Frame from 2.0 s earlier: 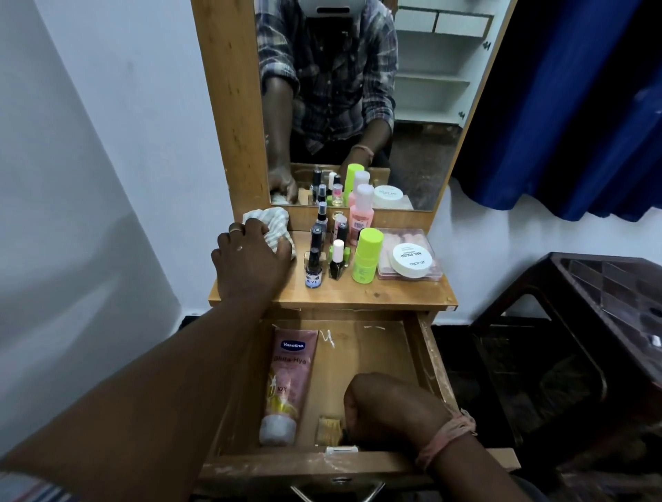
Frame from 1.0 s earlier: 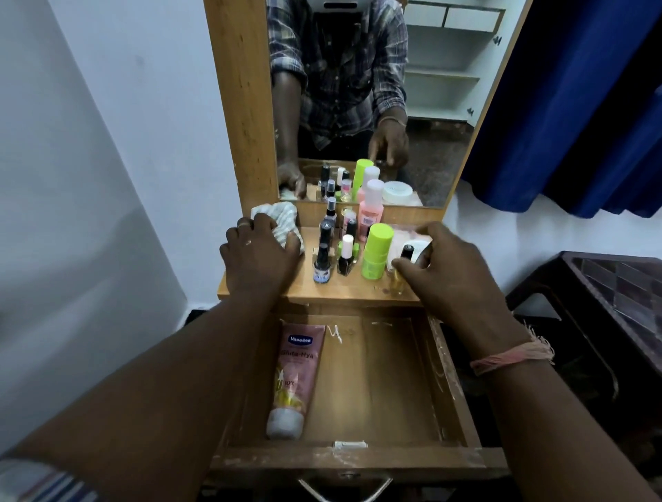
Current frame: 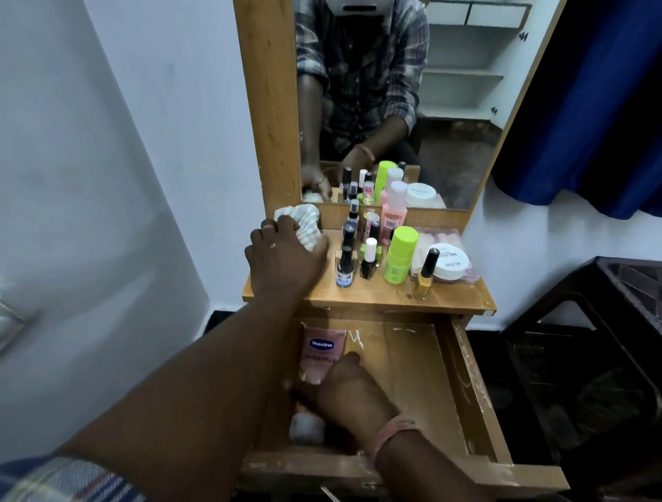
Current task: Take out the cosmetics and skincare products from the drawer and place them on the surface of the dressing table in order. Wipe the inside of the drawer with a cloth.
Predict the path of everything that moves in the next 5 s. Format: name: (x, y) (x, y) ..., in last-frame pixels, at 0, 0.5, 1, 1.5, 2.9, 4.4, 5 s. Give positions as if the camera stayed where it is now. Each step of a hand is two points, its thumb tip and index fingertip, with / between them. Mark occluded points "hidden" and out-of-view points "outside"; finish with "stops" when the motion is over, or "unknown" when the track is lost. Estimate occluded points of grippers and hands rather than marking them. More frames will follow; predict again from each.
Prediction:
pink Vaseline tube: (316, 378) (315, 355) (295, 253) (298, 244) (288, 257) stops
striped white cloth: (302, 224) (278, 215) (208, 251) (194, 249) (256, 329) (260, 352) (247, 400)
left hand: (325, 236)/(292, 226) (284, 221)/(278, 220) (211, 251)/(211, 249) (197, 250)/(199, 250) (239, 357)/(255, 351) (236, 399)/(234, 374) (234, 344)/(270, 362)
right hand: (283, 379)/(321, 361) (300, 362)/(316, 364) (271, 245)/(312, 243) (258, 231)/(312, 238) (264, 331)/(253, 322) (267, 355)/(247, 354) (247, 409)/(228, 414)

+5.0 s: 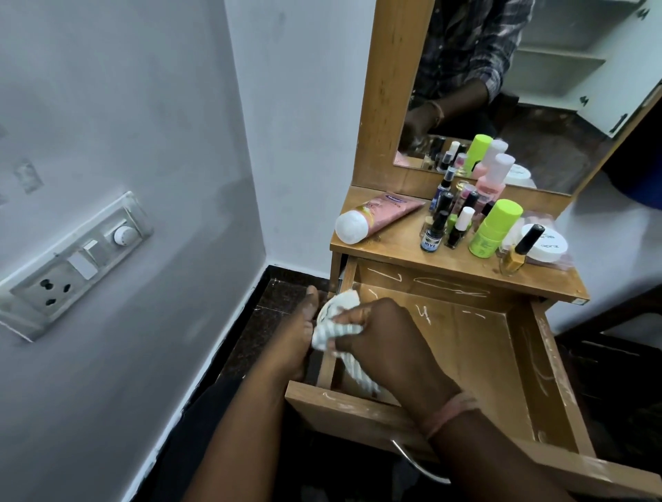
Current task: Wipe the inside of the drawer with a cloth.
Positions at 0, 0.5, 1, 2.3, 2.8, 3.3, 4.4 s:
striped white cloth: (339, 331) (347, 364) (376, 322) (364, 299) (424, 328) (443, 305) (476, 303)
left hand: (321, 285)/(349, 308) (334, 282)/(370, 295) (351, 284)/(356, 273) (347, 329)/(343, 288) (343, 330)/(364, 278) (346, 277)/(327, 298) (332, 300)/(322, 305)
right hand: (337, 339)/(324, 339) (328, 343)/(344, 334) (377, 308)/(385, 303) (369, 281)/(378, 288) (436, 310)/(435, 312) (436, 315)/(432, 307) (488, 309)/(496, 310)

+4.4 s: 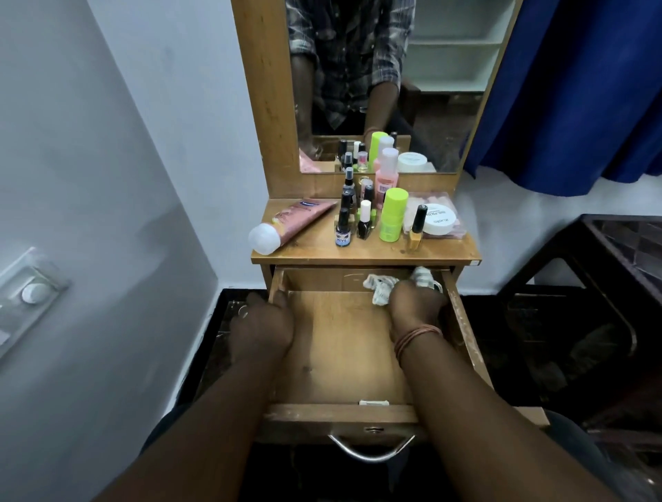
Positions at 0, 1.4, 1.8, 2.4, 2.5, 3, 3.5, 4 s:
striped white cloth: (398, 284) (415, 278) (400, 283) (434, 301) (420, 288) (432, 316) (426, 295) (398, 346)
left hand: (267, 311)/(261, 317) (272, 296)/(270, 313) (275, 291)/(269, 312) (283, 297)/(268, 292) (287, 297)/(268, 271) (280, 304)/(270, 269) (283, 300)/(274, 260) (279, 304)/(270, 272)
right hand: (407, 286)/(416, 285) (382, 290)/(428, 282) (369, 301)/(402, 285) (402, 326)/(407, 325) (415, 318)/(417, 317) (396, 351)/(406, 344) (401, 326)/(405, 322) (396, 318)/(402, 308)

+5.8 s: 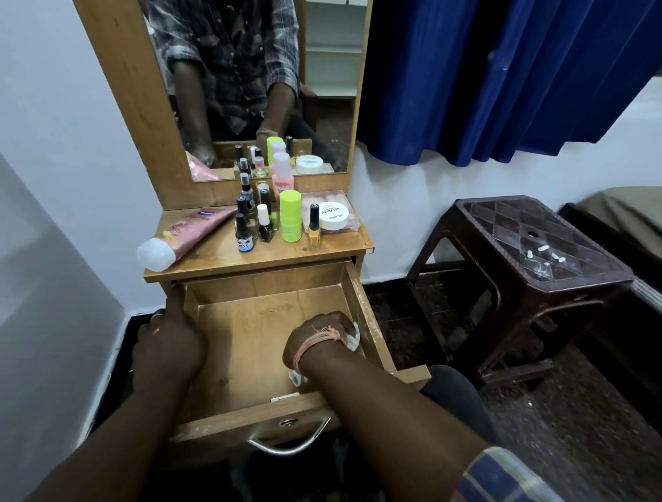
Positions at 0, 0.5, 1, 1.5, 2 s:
striped white cloth: (350, 340) (329, 307) (336, 339) (333, 316) (354, 372)
left hand: (181, 320)/(172, 288) (186, 325)/(167, 286) (197, 326)/(178, 290) (200, 324)/(180, 289) (206, 326)/(180, 289)
right hand: (303, 351)/(312, 348) (310, 292)/(310, 289) (360, 347)/(354, 342) (353, 328)/(349, 321) (365, 369)/(359, 366)

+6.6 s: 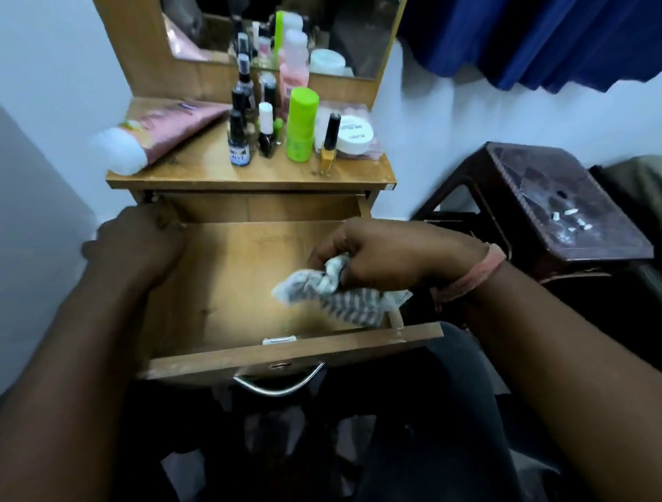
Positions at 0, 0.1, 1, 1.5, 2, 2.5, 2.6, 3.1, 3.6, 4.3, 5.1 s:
striped white cloth: (339, 294) (355, 278) (159, 375) (312, 346) (365, 338) (444, 263) (412, 283) (366, 238) (369, 226) (368, 261) (182, 354)
right hand: (339, 281)/(311, 283) (351, 265)/(329, 263) (147, 417)/(142, 337) (300, 376)/(307, 314) (370, 370)/(358, 306) (445, 269)/(437, 260) (424, 260)/(406, 243) (366, 269)/(383, 223) (368, 242)/(364, 233) (373, 274)/(364, 246) (164, 397)/(165, 347)

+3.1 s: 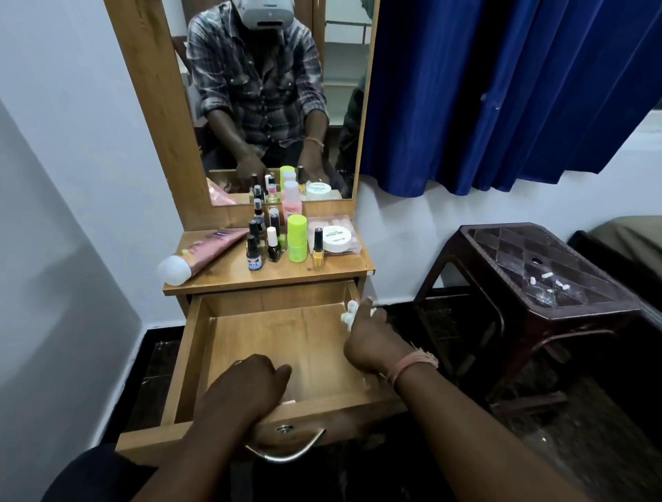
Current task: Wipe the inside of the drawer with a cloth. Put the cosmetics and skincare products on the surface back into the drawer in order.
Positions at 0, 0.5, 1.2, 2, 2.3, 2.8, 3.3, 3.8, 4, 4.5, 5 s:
pink Vaseline tube: (201, 255) (201, 255) (201, 255) (201, 255) (201, 255) (201, 255) (201, 255) (201, 246) (203, 250) (176, 262) (153, 269)
striped white cloth: (353, 315) (354, 304) (353, 333) (206, 412) (250, 414) (240, 408) (286, 375) (186, 181) (181, 209) (183, 231) (166, 226)
left hand: (286, 359)/(273, 385) (284, 357)/(274, 377) (270, 350)/(265, 378) (147, 350)/(169, 361) (165, 346)/(180, 355) (178, 347)/(192, 359) (190, 346)/(201, 357) (199, 254)/(174, 237) (202, 259)/(192, 245) (170, 258)/(175, 268) (152, 275)/(140, 262)
right hand: (354, 340)/(367, 301) (355, 317)/(351, 311) (358, 343)/(350, 320) (191, 444)/(195, 407) (256, 432)/(241, 429) (232, 439)/(231, 394) (271, 370)/(282, 374) (192, 194)/(182, 180) (194, 212)/(181, 201) (206, 232)/(196, 224) (182, 209)/(187, 216)

